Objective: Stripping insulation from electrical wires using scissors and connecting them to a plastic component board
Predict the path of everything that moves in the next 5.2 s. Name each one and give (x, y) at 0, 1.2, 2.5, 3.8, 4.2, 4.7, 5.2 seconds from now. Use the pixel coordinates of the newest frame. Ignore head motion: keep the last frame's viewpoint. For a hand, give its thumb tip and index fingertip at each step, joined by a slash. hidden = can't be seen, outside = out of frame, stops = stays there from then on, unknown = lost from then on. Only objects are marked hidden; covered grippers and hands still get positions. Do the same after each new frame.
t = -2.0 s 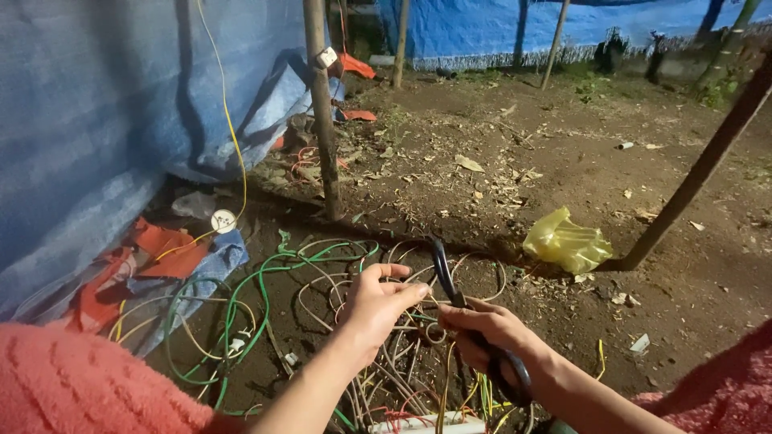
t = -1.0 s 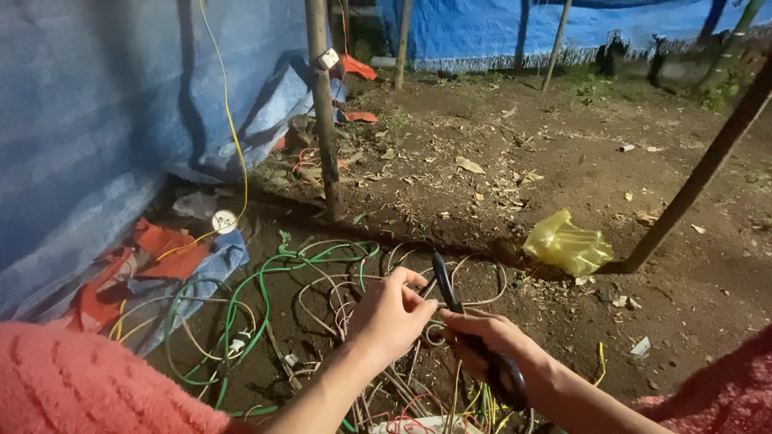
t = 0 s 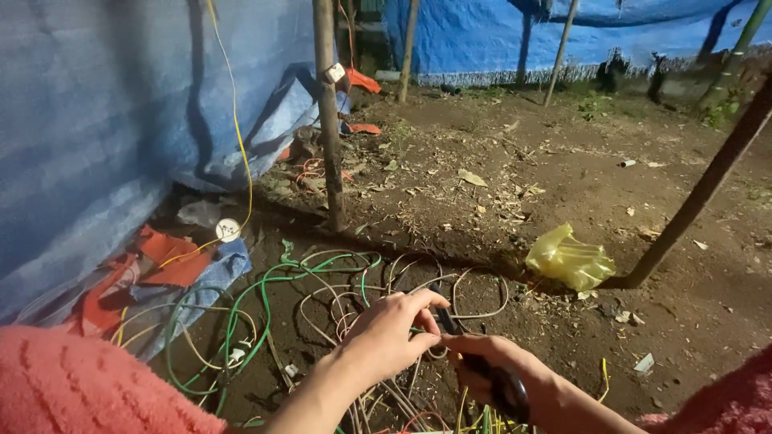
black-handled scissors: (478, 359) (470, 348) (475, 283) (489, 407) stops
white plastic component board with yellow and red wires: outside outside (377, 363) (371, 322) (339, 315) (308, 321) (309, 320)
left hand: (436, 335)/(447, 305) (432, 327)/(410, 305) (327, 275)/(347, 273) (310, 238)/(299, 207) (230, 222)/(212, 197) (176, 207)/(145, 183) (199, 216)/(169, 181)
right hand: (458, 340)/(462, 362) (453, 339)/(450, 353) (459, 295)/(467, 294) (515, 253)/(499, 233) (507, 244)/(482, 216) (513, 233)/(480, 220) (482, 271)/(456, 240)

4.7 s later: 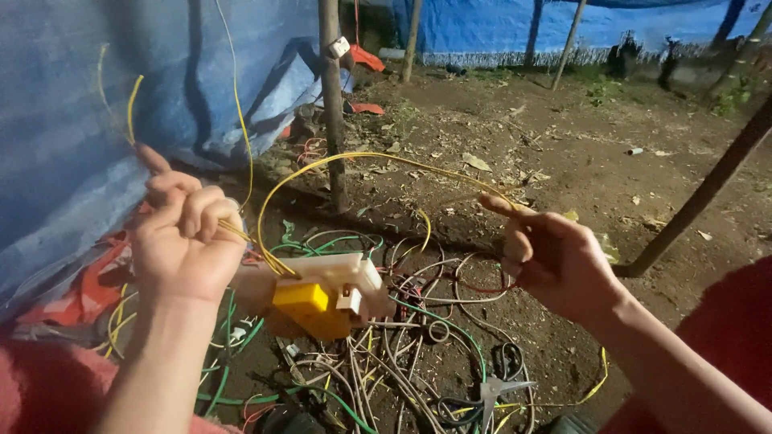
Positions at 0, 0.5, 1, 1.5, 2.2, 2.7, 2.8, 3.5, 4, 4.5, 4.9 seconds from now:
white plastic component board with yellow and red wires: (314, 295) (315, 294) (328, 300) (331, 302) (334, 297) (335, 303) (335, 300) (316, 307) (304, 309) (320, 305) (305, 315)
left hand: (174, 175)/(141, 148) (198, 186)/(166, 146) (226, 187)/(197, 147) (227, 190)/(196, 147) (235, 192)/(208, 146) (238, 194)/(214, 149) (238, 194)/(214, 148) (197, 187)/(166, 139) (161, 180)/(124, 149) (176, 190)/(142, 160) (181, 181)/(149, 151)
right hand: (527, 213)/(491, 199) (492, 251)/(466, 219) (491, 232)/(464, 193) (512, 238)/(472, 194) (491, 245)/(488, 193) (503, 236)/(481, 201) (500, 236)/(480, 191) (534, 197)/(501, 198) (562, 189)/(536, 192) (546, 218)/(534, 214) (519, 237)/(515, 238)

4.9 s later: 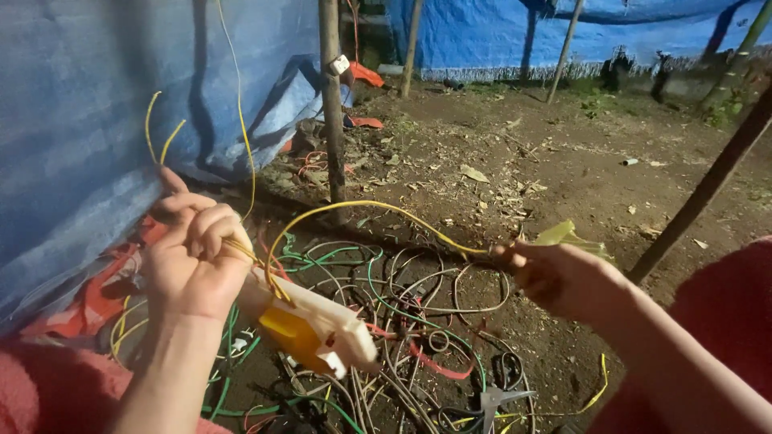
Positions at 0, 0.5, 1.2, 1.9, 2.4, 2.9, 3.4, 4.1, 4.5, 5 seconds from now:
white plastic component board with yellow and red wires: (308, 325) (293, 324) (347, 397) (396, 320) (447, 272) (442, 249) (444, 246) (444, 255) (444, 266) (454, 266)
left hand: (189, 196)/(160, 168) (165, 196)/(123, 155) (259, 241)/(248, 213) (260, 220)/(280, 164) (353, 217)/(381, 241) (282, 186)/(271, 155) (273, 179)/(264, 151) (239, 181)/(203, 147) (369, 228)/(388, 216) (465, 265)/(445, 266)
right hand: (516, 248)/(512, 249) (538, 219)/(489, 295) (378, 344)/(355, 298) (433, 268)/(417, 269) (461, 233)/(460, 245) (506, 213)/(495, 209) (520, 204)/(508, 199) (508, 221)/(499, 208) (505, 214)/(488, 208) (507, 196)/(472, 193)

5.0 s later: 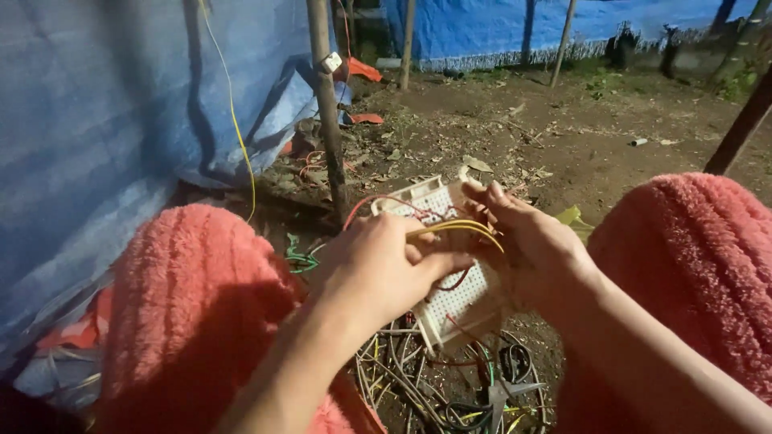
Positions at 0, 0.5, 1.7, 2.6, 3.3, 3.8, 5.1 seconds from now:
white plastic component board with yellow and red wires: (446, 265) (452, 263) (432, 241) (452, 283) (459, 251) (468, 267) (460, 285)
left hand: (455, 265)/(435, 267) (448, 278)/(461, 266) (330, 177)/(382, 164) (355, 147)/(390, 152) (371, 191)/(383, 180) (376, 199)/(397, 182) (410, 206)/(422, 184)
right hand: (500, 189)/(464, 188) (495, 192)/(463, 182) (426, 244)/(417, 232) (462, 241)/(444, 238) (436, 191)/(429, 215) (422, 196)/(421, 210) (441, 188)/(432, 192)

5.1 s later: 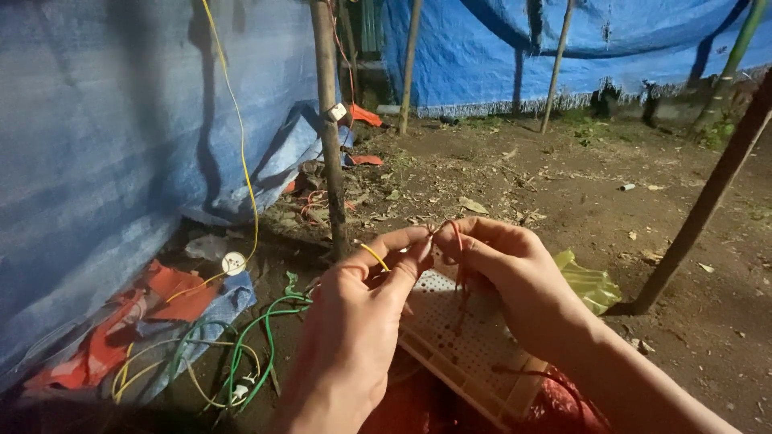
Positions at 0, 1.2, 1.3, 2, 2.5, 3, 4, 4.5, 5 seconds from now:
left hand: (420, 259)/(432, 238) (412, 247)/(420, 241) (404, 246)/(418, 244) (399, 242)/(421, 257) (404, 236)/(420, 264) (413, 240)/(425, 242) (418, 249)/(423, 241) (420, 244)/(417, 240) (427, 248)/(421, 243)
right hand: (450, 240)/(440, 243) (450, 229)/(443, 248) (464, 219)/(446, 238) (467, 248)/(464, 191) (463, 250)/(443, 231) (454, 253)/(436, 234) (441, 245)/(434, 263) (448, 246)/(439, 255) (447, 248)/(435, 258)

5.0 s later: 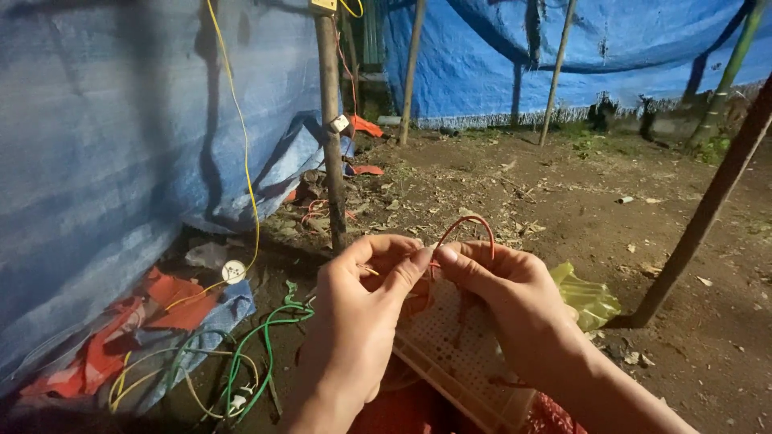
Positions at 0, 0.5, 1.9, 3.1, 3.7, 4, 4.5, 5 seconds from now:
left hand: (429, 258)/(424, 253) (422, 255)/(422, 250) (403, 261)/(421, 234) (402, 256)/(389, 270) (396, 271)/(396, 297) (388, 249)/(399, 282) (406, 275)/(412, 227) (389, 272)/(395, 279)
right hand: (448, 259)/(436, 268) (439, 266)/(428, 267) (443, 267)/(426, 271) (436, 279)/(421, 275) (422, 293)/(418, 291) (434, 280)/(428, 283) (433, 278)/(425, 288) (426, 288)/(420, 285)

